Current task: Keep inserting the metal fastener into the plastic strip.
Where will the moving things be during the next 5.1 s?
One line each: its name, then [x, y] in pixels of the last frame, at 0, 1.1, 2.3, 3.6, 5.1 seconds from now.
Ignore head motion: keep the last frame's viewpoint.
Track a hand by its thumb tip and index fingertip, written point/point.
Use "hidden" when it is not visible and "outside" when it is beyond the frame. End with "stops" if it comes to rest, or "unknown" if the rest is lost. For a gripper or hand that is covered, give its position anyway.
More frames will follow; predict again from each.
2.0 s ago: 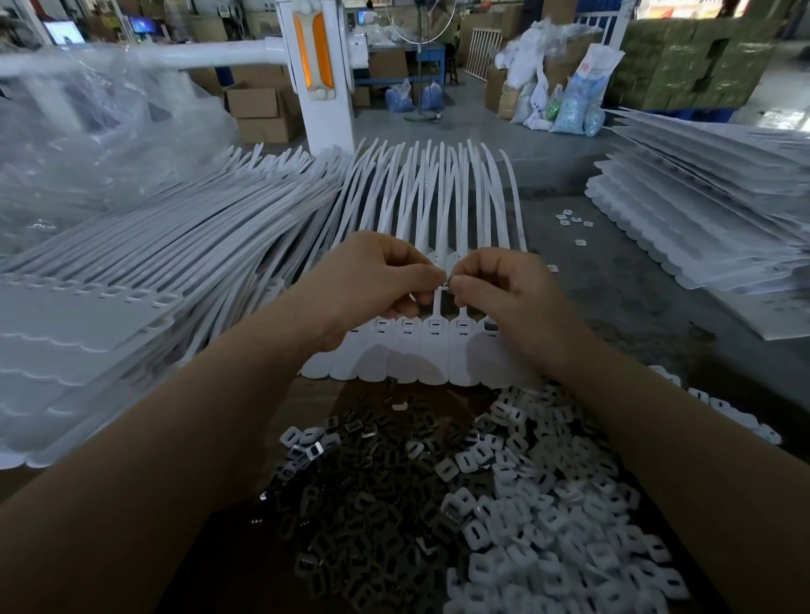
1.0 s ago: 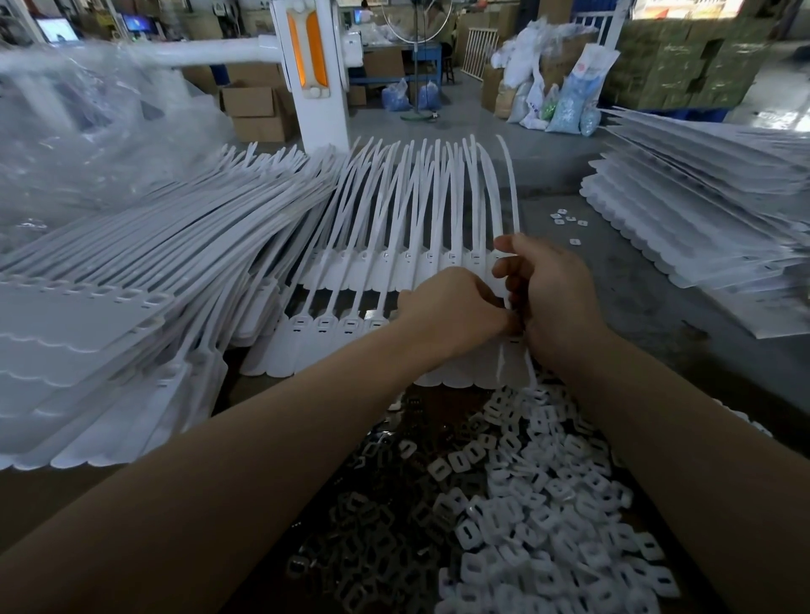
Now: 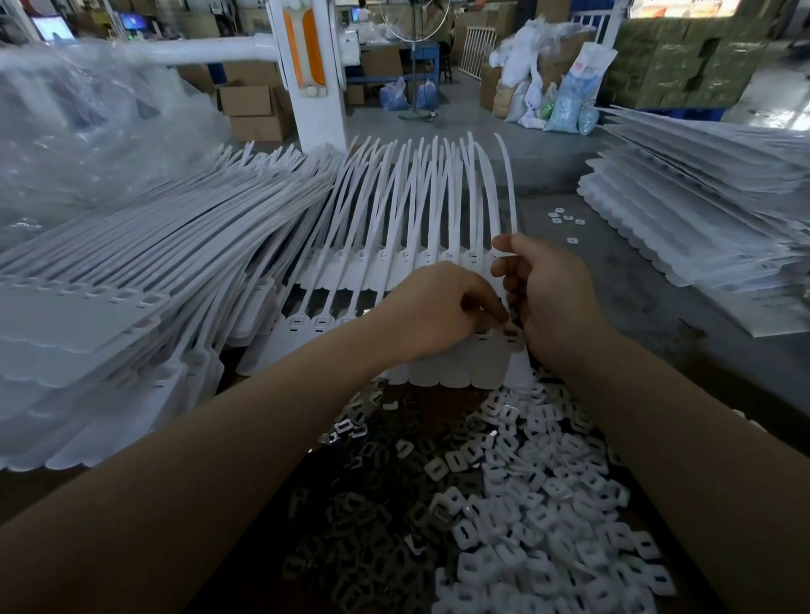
small white plastic cap: hidden [483, 390] [455, 313] [475, 311] [480, 332]
left hand: [489, 315]/[507, 315] [491, 386]/[492, 377] [451, 310]/[449, 310] [469, 306]/[477, 303] [465, 343]/[486, 331]
right hand: [510, 241]/[490, 245] [497, 260]/[481, 255] [495, 258]/[478, 254] [499, 248]/[477, 256] [495, 250]/[474, 256]

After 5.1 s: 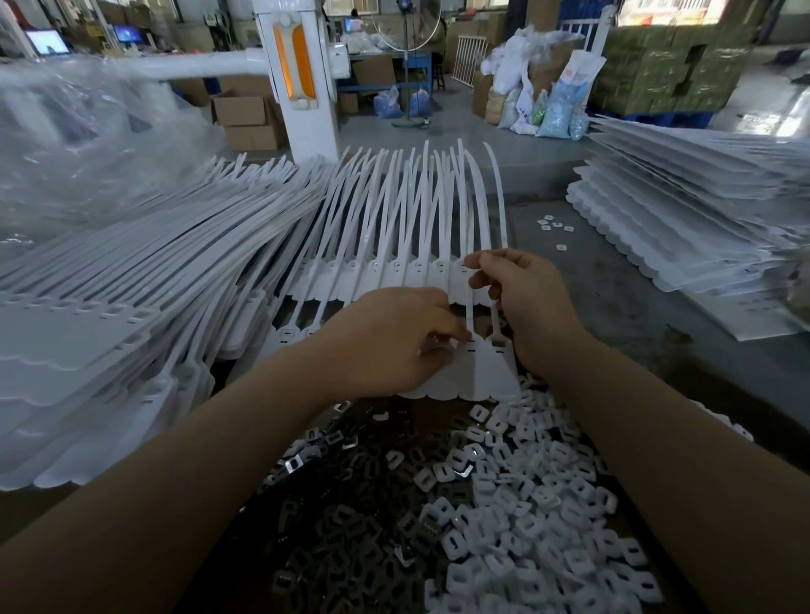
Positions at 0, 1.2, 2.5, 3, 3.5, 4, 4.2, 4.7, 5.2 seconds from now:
small white plastic cap: hidden hidden [464, 326] [476, 318] [498, 335] stops
left hand: [455, 349]/[476, 337] [467, 347]/[484, 338] [451, 324]/[464, 320] [470, 316]/[477, 308] [492, 326]/[510, 324] [496, 328]/[507, 324] [493, 331]/[504, 325] [495, 330]/[507, 334] [487, 350]/[512, 330]

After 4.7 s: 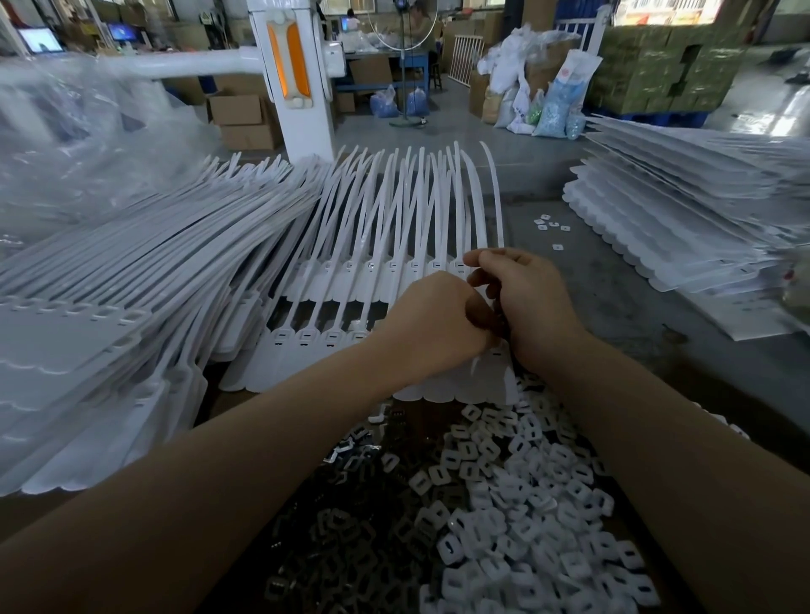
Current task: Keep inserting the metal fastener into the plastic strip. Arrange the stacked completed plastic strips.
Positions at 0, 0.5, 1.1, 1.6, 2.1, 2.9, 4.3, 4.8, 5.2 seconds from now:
white plastic seal strip sheet: [376, 327] [376, 327] [376, 327] [376, 327] [376, 327] [379, 324] [374, 312] [347, 274] [374, 244]
left hand: [493, 329]/[505, 333] [485, 349]/[510, 329] [482, 356]/[493, 344] [468, 347]/[503, 321] [472, 351]/[512, 323] [352, 406]/[394, 317] [374, 431]/[410, 323] [325, 413]/[374, 293] unknown
right hand: [484, 257]/[462, 261] [485, 254]/[465, 259] [488, 252]/[465, 255] [484, 252]/[463, 257] [487, 251]/[465, 257] [498, 251]/[477, 252] [532, 230]/[502, 232] [548, 238]/[520, 236] [537, 220]/[496, 248]

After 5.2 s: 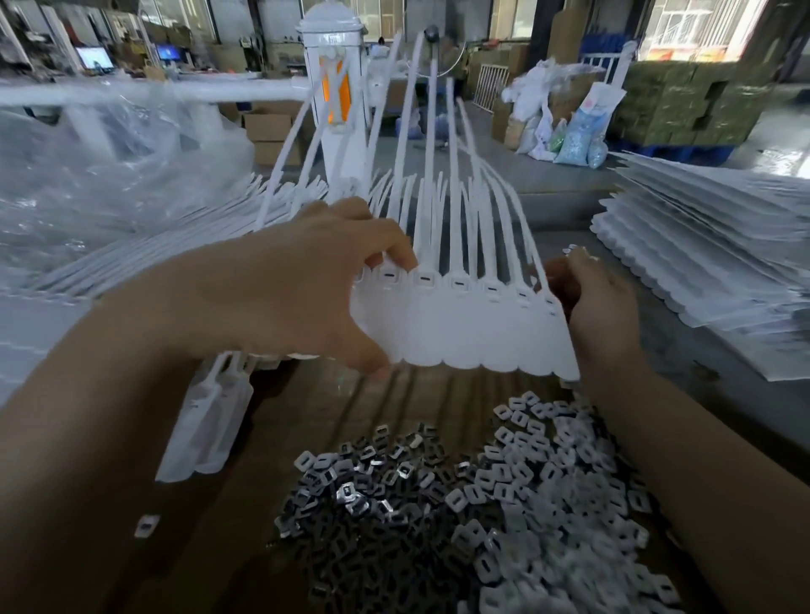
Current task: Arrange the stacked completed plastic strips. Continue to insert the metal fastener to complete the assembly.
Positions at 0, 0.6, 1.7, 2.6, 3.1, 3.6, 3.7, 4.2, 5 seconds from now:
white plastic seal strip sheet: [411, 266] [422, 269] [443, 265] [431, 268] stops
white plastic seal strip sheet: hidden hidden hidden [141, 290] [133, 286] [123, 283] [124, 281] [173, 227] [378, 253]
right hand: [573, 253]/[531, 276] [532, 276]/[521, 260] [480, 331]/[477, 327] [481, 328]/[470, 329] [479, 330]/[470, 330] [476, 330]/[468, 330] [475, 330]/[467, 330] [472, 325]/[463, 323] [489, 274]/[493, 296]

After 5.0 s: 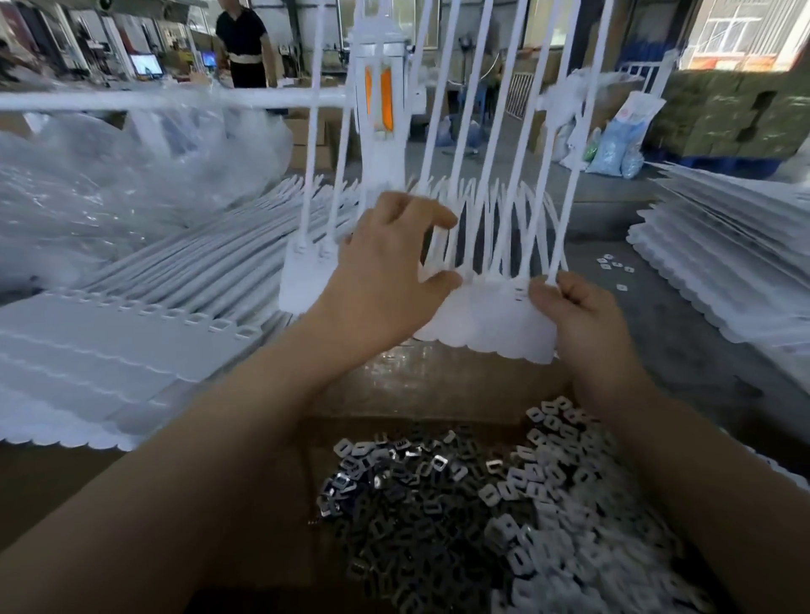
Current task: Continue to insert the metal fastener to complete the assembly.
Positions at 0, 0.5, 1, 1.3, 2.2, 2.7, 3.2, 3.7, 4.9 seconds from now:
white plastic seal strip sheet: [420, 253] [437, 319] [491, 346] stops
small metal fastener: hidden hidden hidden hidden [416, 448] [449, 348] [449, 347] [450, 343] [379, 345]
left hand: [461, 275]/[454, 215] [417, 405]/[441, 320] [412, 373]/[435, 295] [404, 382]/[418, 309] [407, 388]/[430, 346] [434, 339]/[436, 342] [450, 353]/[447, 353] [448, 354]/[446, 349] [381, 329]/[365, 349]
right hand: [526, 278]/[528, 301] [565, 313]/[577, 288] [475, 351]/[476, 346] [458, 364]/[456, 355] [415, 450]/[408, 442] [451, 352]/[450, 348] [452, 351]/[448, 335] [453, 338]/[454, 344] [448, 348]/[443, 349]

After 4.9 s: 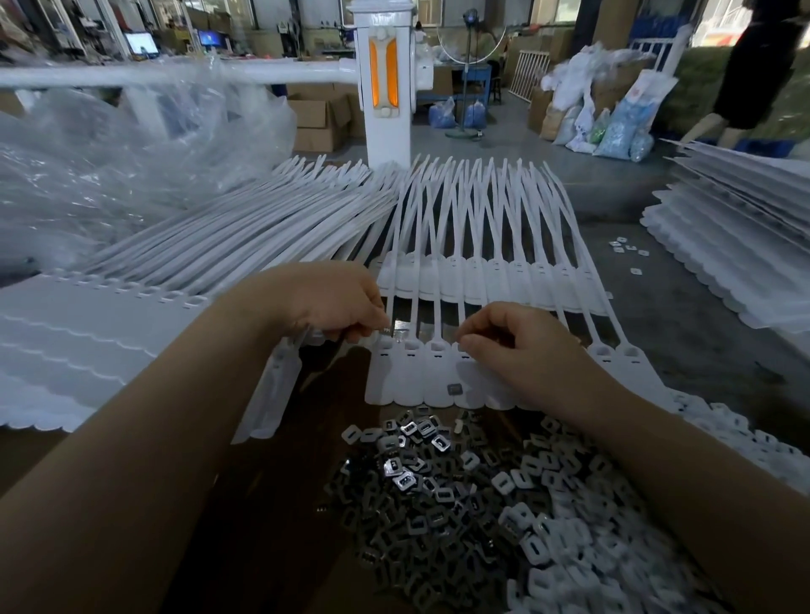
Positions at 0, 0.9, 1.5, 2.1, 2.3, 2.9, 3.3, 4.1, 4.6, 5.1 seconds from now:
small metal fastener: [386, 330] [387, 344] [389, 345] [388, 346] [387, 347] [387, 348] [388, 350] hidden hidden [389, 346]
left hand: [388, 314]/[372, 334] [396, 337]/[370, 347] [397, 340]/[371, 345] [395, 340]/[377, 345] [393, 340]/[377, 346] [391, 342]/[376, 350] [394, 345]/[382, 349] [410, 347]/[405, 340] [544, 441]/[538, 423] [574, 446]/[565, 432]
right hand: [458, 333]/[453, 334] [457, 339]/[450, 339] [458, 340]/[450, 342] [458, 342]/[451, 344] [458, 343]/[449, 344] [458, 343]/[449, 345] [457, 343]/[449, 346] [462, 340]/[451, 342] [483, 322]/[472, 318] [516, 294]/[501, 288]

